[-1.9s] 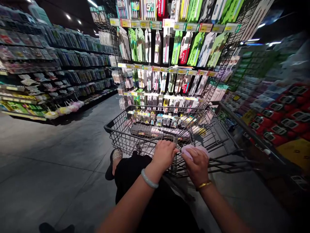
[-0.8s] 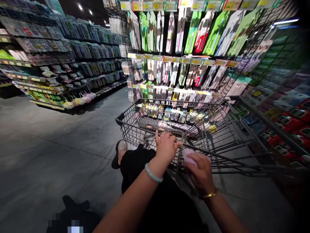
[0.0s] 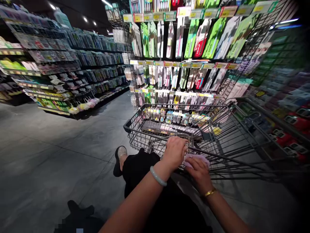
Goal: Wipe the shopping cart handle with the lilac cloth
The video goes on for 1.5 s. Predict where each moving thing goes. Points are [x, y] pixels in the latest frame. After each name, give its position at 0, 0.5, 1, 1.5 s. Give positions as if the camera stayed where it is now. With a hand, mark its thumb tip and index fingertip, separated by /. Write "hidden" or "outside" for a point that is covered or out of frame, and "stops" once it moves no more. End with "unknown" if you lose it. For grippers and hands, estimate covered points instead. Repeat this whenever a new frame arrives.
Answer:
lilac cloth: [196, 159] [192, 154] [191, 149] [190, 147]
left hand: [185, 146]/[187, 142] [180, 142]/[176, 145] [181, 147]/[187, 142] [174, 142]/[172, 144]
right hand: [188, 167]/[184, 168] [184, 161]/[180, 162] [183, 158]/[180, 158] [184, 155]/[179, 155]

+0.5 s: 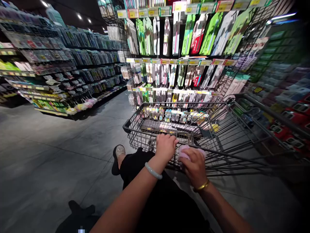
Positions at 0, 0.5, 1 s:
lilac cloth: [190, 151] [189, 146] [188, 145]
left hand: [178, 140]/[174, 143] [179, 145]/[185, 140] [172, 140]/[171, 143]
right hand: [182, 159]/[178, 160] [181, 155]/[178, 156] [182, 153]/[177, 153]

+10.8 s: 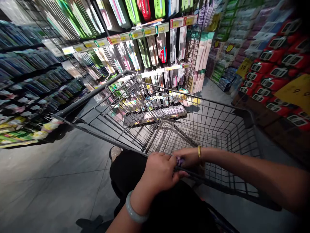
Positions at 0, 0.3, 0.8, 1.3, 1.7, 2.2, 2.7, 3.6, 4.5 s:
lilac cloth: [180, 161] [184, 157] [198, 148] [183, 151] [187, 151] [197, 154] [184, 154] [178, 149] [148, 146]
black wire shopping cart: [174, 133] [173, 130] [172, 129] [168, 132] [167, 130] [170, 134] [168, 135] [165, 127] [157, 123]
left hand: [187, 173]/[173, 165] [189, 167]/[176, 160] [191, 156]/[183, 153] [168, 152]/[159, 151] [167, 153]/[158, 153] [168, 155]/[158, 155] [167, 158]/[157, 157] [149, 149]/[140, 147] [143, 151]/[135, 154]
right hand: [183, 168]/[179, 166] [189, 162]/[186, 158] [199, 151]/[192, 144] [183, 163]/[171, 154] [192, 161]/[177, 154] [203, 166]/[188, 159] [190, 169]/[176, 165] [180, 159]/[172, 154] [147, 155]/[146, 153]

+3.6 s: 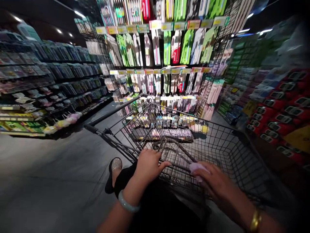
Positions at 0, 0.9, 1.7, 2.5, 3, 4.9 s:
lilac cloth: [198, 170] [166, 162] [160, 168] [167, 161] [175, 172] [200, 163]
black wire shopping cart: [186, 146] [178, 141] [167, 139] [167, 137] [172, 139] [180, 145]
left hand: [171, 164]/[160, 161] [163, 165]/[155, 166] [169, 162]/[160, 171] [167, 161]/[160, 167] [165, 159]/[159, 167] [192, 163]/[186, 173]
right hand: [200, 180]/[192, 173] [166, 170]/[164, 169] [159, 178]/[155, 178] [170, 165]/[167, 165] [178, 171]/[173, 171] [204, 169]/[201, 168]

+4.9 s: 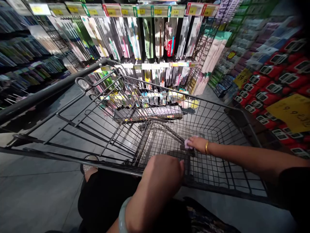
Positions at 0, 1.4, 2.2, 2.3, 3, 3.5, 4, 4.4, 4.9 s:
lilac cloth: [188, 144] [218, 177] [200, 186] [213, 185] [214, 184] [207, 171] [172, 156] [176, 151] [153, 151]
black wire shopping cart: [166, 136] [166, 134] [183, 143] [188, 145] [183, 140] [175, 132] [170, 130] [166, 131] [166, 138]
left hand: [181, 162]/[174, 175] [182, 159]/[171, 167] [199, 174]/[188, 150] [222, 190]/[214, 157] [225, 205]/[222, 190] [214, 186]/[208, 174] [172, 161]/[173, 150] [176, 163]/[174, 148] [150, 164]/[152, 148]
right hand: [192, 149]/[189, 148] [210, 179]/[201, 177] [205, 186]/[202, 193] [210, 188]/[204, 188] [230, 188]/[224, 176] [210, 161]/[212, 167] [206, 144]/[208, 151] [181, 137]/[177, 140] [178, 140]/[178, 142]

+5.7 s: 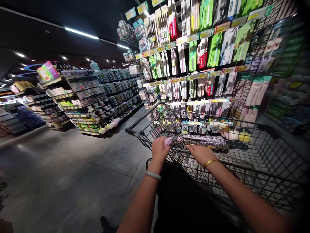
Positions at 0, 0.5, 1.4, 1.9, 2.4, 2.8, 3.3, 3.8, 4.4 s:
lilac cloth: [168, 142] [171, 143] [169, 151] [184, 150] [184, 152] [184, 149] [201, 155] [213, 155] [229, 156]
black wire shopping cart: [209, 152] [212, 151] [216, 150] [212, 153] [213, 150] [212, 147] [210, 148] [208, 146] [208, 144]
left hand: [169, 146]/[169, 142] [173, 146]/[173, 141] [164, 144]/[163, 149] [168, 147]/[167, 151] [175, 153]/[171, 155] [173, 150]/[173, 152] [192, 160]/[188, 149] [193, 160]/[188, 155] [199, 158]/[194, 149]
right hand: [187, 146]/[191, 153] [191, 146]/[194, 154] [171, 151]/[169, 145] [183, 146]/[182, 143] [182, 153]/[178, 149] [181, 153]/[178, 150] [195, 160]/[195, 158] [203, 159]/[201, 156] [233, 158]/[227, 157]

